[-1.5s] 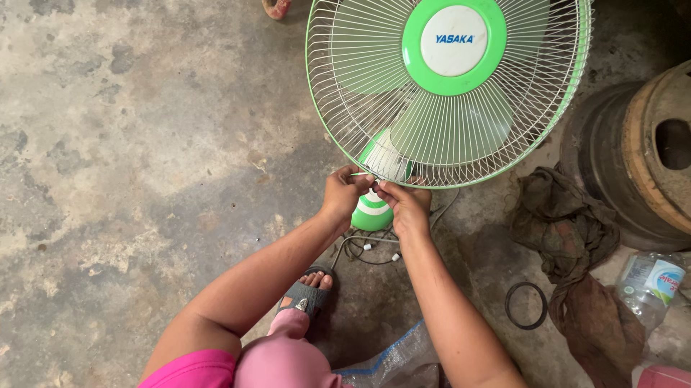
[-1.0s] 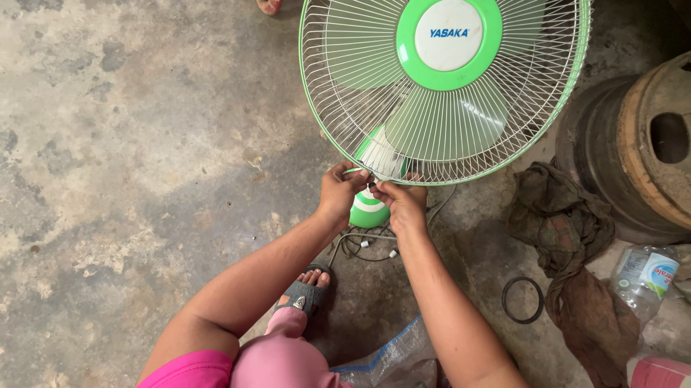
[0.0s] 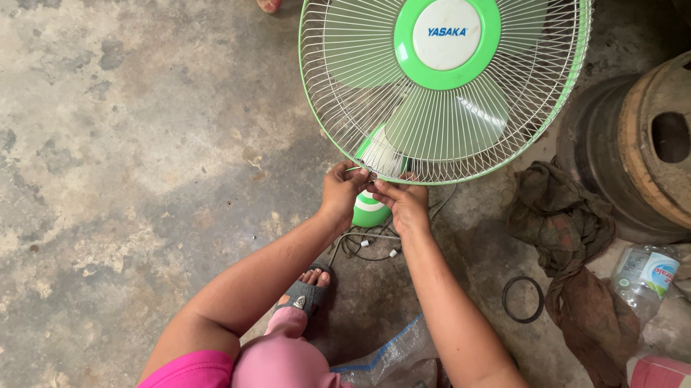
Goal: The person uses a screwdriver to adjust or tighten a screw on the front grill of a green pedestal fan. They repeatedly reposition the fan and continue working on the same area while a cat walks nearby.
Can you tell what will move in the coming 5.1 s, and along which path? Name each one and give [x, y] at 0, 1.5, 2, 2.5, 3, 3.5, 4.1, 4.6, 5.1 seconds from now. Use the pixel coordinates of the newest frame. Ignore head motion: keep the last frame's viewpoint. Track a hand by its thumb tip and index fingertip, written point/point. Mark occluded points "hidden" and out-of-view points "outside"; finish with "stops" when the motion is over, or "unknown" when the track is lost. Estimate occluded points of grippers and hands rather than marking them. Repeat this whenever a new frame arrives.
green and white electric fan: [447, 43] [446, 42] [445, 40] [446, 46] [444, 48] [450, 58] [449, 58] [453, 55] [455, 57]
left hand: [364, 171]/[363, 164] [368, 173]/[366, 171] [370, 171]/[366, 167] [376, 175]/[372, 172] [378, 177]/[373, 173] [382, 180]/[379, 177] [379, 181]/[376, 176] [377, 180]/[373, 175] [375, 180]/[370, 176]
right hand: [378, 183]/[383, 171] [383, 181]/[391, 176] [500, 137]/[493, 136] [580, 112]/[563, 104] [591, 94]/[581, 99] outside outside outside outside

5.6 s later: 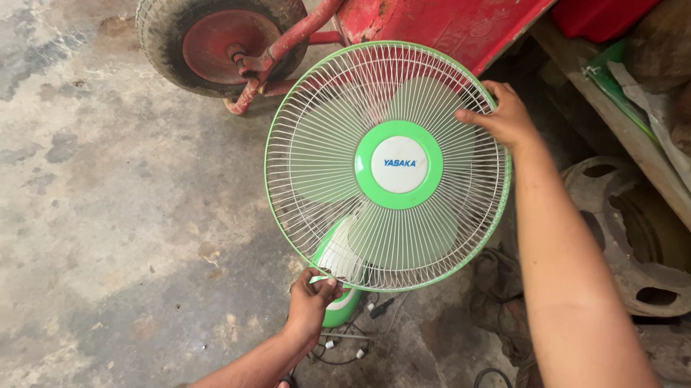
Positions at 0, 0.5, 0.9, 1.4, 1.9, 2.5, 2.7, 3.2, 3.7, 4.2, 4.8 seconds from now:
green and white electric fan: [396, 172] [397, 167] [392, 170] [390, 169] [391, 169] [390, 159] [393, 158] [389, 159] stops
left hand: [333, 280]/[329, 276] [333, 276]/[329, 270] [330, 275]/[326, 270] [331, 277]/[326, 272] [332, 277]/[328, 273] [328, 268]/[325, 263] [330, 267]/[325, 261] [331, 266]/[328, 263] [325, 266]/[319, 261] [341, 273]/[335, 270] [347, 272]/[342, 270]
right hand: [456, 117]/[476, 85] [503, 202]/[494, 195] [443, 247]/[473, 210] [431, 256]/[463, 220] [427, 257]/[459, 220] [357, 276]/[354, 272] [354, 275]/[354, 266] [344, 273]/[349, 262] [427, 252]/[446, 249] [444, 236]/[459, 218] [444, 237]/[460, 219]

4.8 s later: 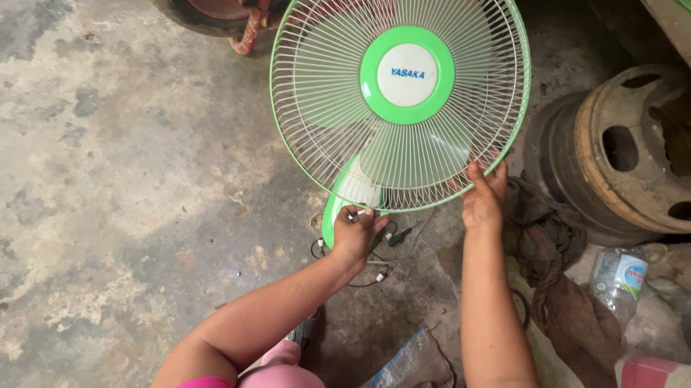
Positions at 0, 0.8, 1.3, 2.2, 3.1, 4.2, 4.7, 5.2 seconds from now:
green and white electric fan: [406, 85] [407, 86] [410, 86] [423, 90] [419, 87] [405, 97] [405, 90] [408, 90]
left hand: [370, 210]/[364, 208] [372, 211]/[366, 209] [372, 210]/[366, 209] [369, 208]/[366, 204] [371, 209]/[366, 207] [382, 223]/[371, 216] [387, 221]/[377, 211] [391, 219]/[385, 208]
right hand: [471, 166]/[491, 147] [407, 135]/[405, 55] [487, 132]/[502, 120] [482, 167]/[506, 168] [469, 223]/[473, 221] [354, 249]/[353, 233] [360, 238]/[359, 224] [428, 225]/[428, 216]

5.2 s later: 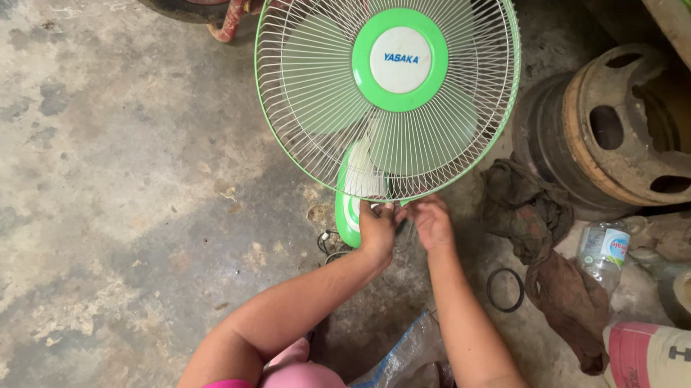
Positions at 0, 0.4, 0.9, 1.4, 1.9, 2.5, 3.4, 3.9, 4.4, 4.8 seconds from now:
green and white electric fan: [398, 71] [394, 69] [396, 68] [397, 68] [394, 67] [394, 65] [394, 64] [412, 58] [393, 83] [408, 74]
small metal screw: [239, 271] [239, 271] [239, 271] [239, 271] [239, 271] [239, 271] [239, 271] [261, 259] [282, 249] [298, 240]
left hand: [390, 203]/[382, 192] [388, 202]/[381, 195] [388, 202]/[384, 195] [377, 198]/[373, 197] [377, 199]/[374, 195] [376, 199]/[376, 200] [379, 201]/[353, 191] [206, 235]/[199, 231] [226, 270]/[224, 262] [300, 240]/[299, 235]
right hand: [424, 207]/[424, 197] [408, 201]/[404, 195] [424, 179]/[425, 165] [425, 179]/[431, 165] [410, 202]/[416, 183] [394, 201]/[393, 195] [392, 200]/[387, 198] [402, 200]/[390, 198] [398, 196]/[389, 191] [396, 206]/[384, 204]

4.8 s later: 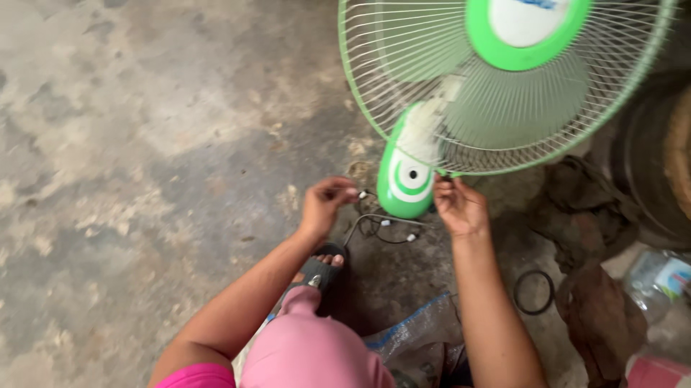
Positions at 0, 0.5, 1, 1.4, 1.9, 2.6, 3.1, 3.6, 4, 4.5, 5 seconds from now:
green and white electric fan: [521, 30] [509, 29] [505, 26] stops
small metal screw: [355, 192] [436, 179] [443, 175] stops
left hand: [352, 192]/[353, 186] [422, 176]/[418, 174] [427, 171]/[417, 168] [428, 172]/[417, 168] [426, 172]/[417, 167] [429, 172]/[419, 168] [430, 174]/[428, 170] stops

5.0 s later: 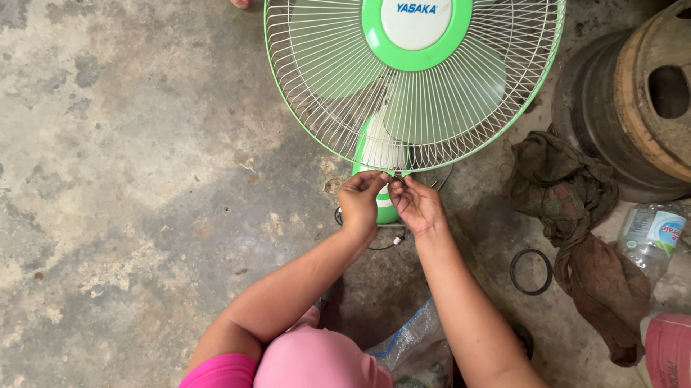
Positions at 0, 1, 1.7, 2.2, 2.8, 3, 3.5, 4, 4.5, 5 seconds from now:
left hand: [384, 177]/[383, 174] [381, 179]/[370, 173] [379, 176]/[363, 173] [382, 175]/[384, 173] [377, 180]/[373, 174] [377, 179]/[374, 174] [381, 178]/[380, 176] stops

